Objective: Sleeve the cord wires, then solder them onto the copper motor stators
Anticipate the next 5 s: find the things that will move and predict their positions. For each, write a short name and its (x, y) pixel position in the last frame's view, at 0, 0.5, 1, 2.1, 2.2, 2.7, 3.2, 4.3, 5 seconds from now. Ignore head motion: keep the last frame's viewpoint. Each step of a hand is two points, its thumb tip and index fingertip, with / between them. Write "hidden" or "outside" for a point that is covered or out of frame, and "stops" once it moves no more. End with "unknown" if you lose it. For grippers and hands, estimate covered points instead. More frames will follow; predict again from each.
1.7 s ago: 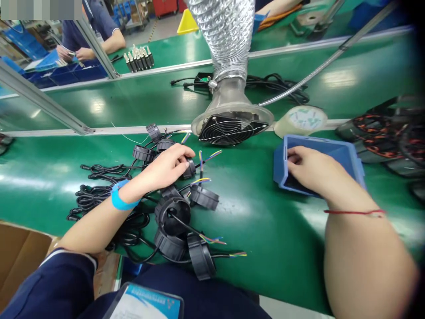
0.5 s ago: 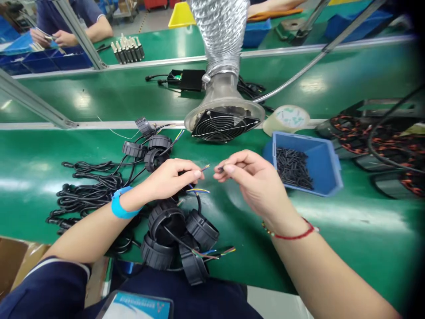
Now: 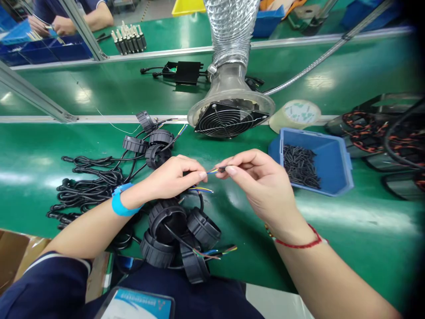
black cord with round cap: (182, 187) (182, 187) (182, 188) (183, 187) (183, 188) (182, 188) (183, 189) (183, 190) (176, 179)
small black sleeves: hidden hidden hidden hidden hidden (287, 146) (221, 169) (219, 170) (214, 171)
left hand: (208, 175)/(206, 186) (205, 169)/(203, 175) (206, 174)/(200, 181) (205, 175)/(200, 182) (205, 175)/(200, 182) (204, 173)/(200, 181) (206, 177)/(202, 183) (209, 176)/(203, 184) (198, 174)/(203, 175)
right hand: (225, 166)/(231, 167) (213, 172)/(218, 174) (224, 164)/(229, 165) (285, 139)/(288, 136) (296, 149)/(293, 147) (291, 146)/(286, 148) (224, 171)/(222, 172) (228, 170)/(221, 172) (218, 171)/(218, 174)

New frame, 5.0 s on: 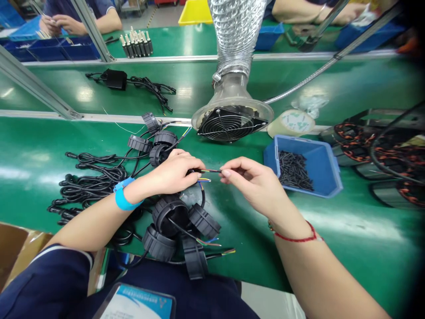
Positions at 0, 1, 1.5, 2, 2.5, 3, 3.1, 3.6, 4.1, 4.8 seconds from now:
black cord with round cap: (179, 177) (183, 162) (182, 154) stops
black cord with round cap: hidden (169, 189) (175, 188) (176, 189) (178, 190) (181, 190) stops
small black sleeves: hidden hidden hidden hidden (259, 160) (227, 172) (226, 172) (223, 176) (212, 173) (220, 169)
left hand: (201, 174)/(205, 176) (184, 150)/(186, 142) (199, 172)/(200, 175) (201, 177)/(203, 179) (201, 177)/(203, 179) (203, 176)/(202, 180) (203, 176)/(202, 180) (205, 172)/(203, 177) (204, 173)/(200, 180) (204, 173)/(200, 180)
right hand: (220, 171)/(220, 174) (278, 160)/(278, 154) (279, 155)/(276, 156) (285, 156)/(281, 156) (263, 159)/(262, 159) (235, 173)/(229, 176) (233, 174)/(227, 177) (229, 178)/(225, 181) (217, 177)/(208, 181) (225, 164)/(229, 165)

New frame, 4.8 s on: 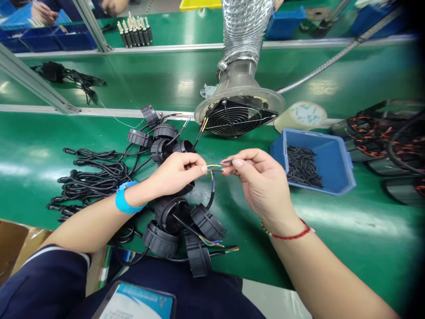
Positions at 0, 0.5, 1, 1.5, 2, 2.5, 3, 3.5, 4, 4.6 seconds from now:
black cord with round cap: (184, 187) (184, 186) (184, 187) (182, 188) (181, 185) (180, 175) stops
black cord with round cap: (173, 214) (173, 214) (173, 214) (173, 214) (173, 214) (173, 214) (178, 221) (178, 200) stops
small black sleeves: (225, 165) (219, 167) (218, 168) (215, 173) (215, 169) hidden hidden hidden hidden hidden
small black sleeves: hidden hidden hidden hidden hidden hidden hidden (297, 144) (224, 172) (225, 172)
left hand: (208, 170)/(203, 176) (208, 165)/(202, 176) (208, 168)/(203, 181) (200, 175)/(198, 181) (199, 172)/(194, 177) (189, 153)/(186, 157) (192, 232)/(194, 233) (204, 179)/(210, 174) (216, 179)/(206, 180) (216, 178)/(206, 179)
right hand: (230, 159)/(235, 161) (222, 166)/(223, 166) (224, 164)/(223, 164) (214, 169)/(219, 176) (218, 172)/(219, 168) (256, 146)/(261, 131) (282, 156)/(282, 152) (294, 143)/(292, 140) (228, 174)/(218, 171) (233, 173)/(220, 173)

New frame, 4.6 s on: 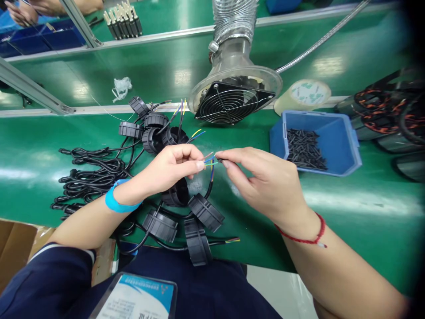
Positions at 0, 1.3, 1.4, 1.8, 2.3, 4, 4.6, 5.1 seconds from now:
black cord with round cap: (161, 225) (161, 225) (161, 225) (161, 225) (161, 225) (165, 217) (147, 196) (164, 225)
small black sleeves: (218, 160) (211, 167) (211, 167) (215, 167) (208, 167) hidden hidden hidden
left hand: (209, 167)/(200, 169) (211, 172)/(203, 173) (211, 171)/(203, 173) (209, 174)/(200, 178) (203, 174)/(202, 176) (169, 203)/(151, 205) (143, 202)/(143, 197) (214, 177)/(209, 179)
right hand: (227, 161)/(214, 161) (215, 167)/(210, 170) (213, 169)/(208, 174) (218, 160)/(215, 164) (211, 164)/(206, 172) (280, 142)/(284, 136) (289, 137)/(285, 131) (298, 126)/(285, 126)

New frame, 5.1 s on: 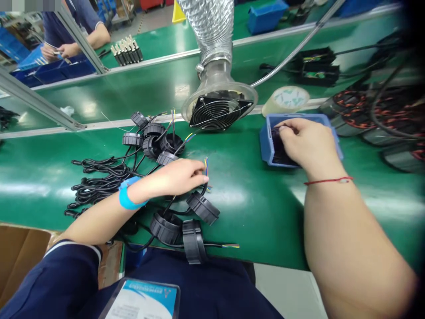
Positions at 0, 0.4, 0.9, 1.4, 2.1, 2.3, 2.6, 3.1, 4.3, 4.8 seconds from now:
black cord with round cap: (203, 207) (200, 198) (199, 193) (199, 191) (197, 187) stops
small black sleeves: (278, 129) (227, 161) (228, 160) (228, 160) (216, 161) (222, 158) (222, 158) (221, 160) (217, 160) (216, 163)
left hand: (208, 177)/(205, 180) (214, 173)/(213, 183) (213, 171)/(213, 181) (211, 168)/(211, 178) (209, 163)/(205, 168) (208, 163)/(203, 169) (208, 165)/(202, 172) (209, 165)/(203, 171) (209, 167)/(205, 174) (206, 168)/(202, 174)
right hand: (282, 128)/(272, 129) (230, 158)/(222, 164) (234, 159)/(226, 165) (234, 159)/(227, 165) (216, 164)/(211, 168) (222, 157)/(217, 160) (225, 157)/(218, 160) (226, 158)/(219, 162) (221, 156)/(212, 162) (220, 161)/(209, 160)

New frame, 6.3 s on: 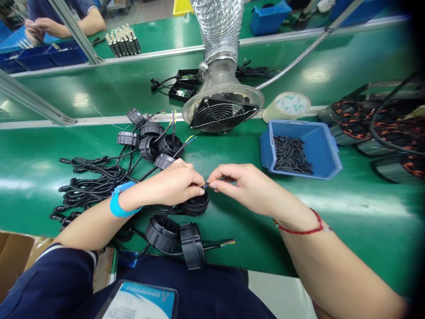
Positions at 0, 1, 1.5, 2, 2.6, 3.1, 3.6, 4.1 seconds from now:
black cord with round cap: (163, 233) (163, 233) (167, 234) (177, 216) stops
black cord with round cap: (194, 202) (202, 197) stops
small black sleeves: hidden hidden hidden hidden (280, 139) (204, 175) (205, 178) (206, 180)
left hand: (203, 190)/(199, 195) (189, 156)/(186, 155) (169, 210)/(171, 198) (188, 194)/(186, 191) (198, 200)/(203, 202) (200, 187)/(195, 185) (198, 186)/(196, 194) (199, 188)/(197, 197)
right hand: (213, 182)/(211, 187) (275, 149)/(274, 146) unknown

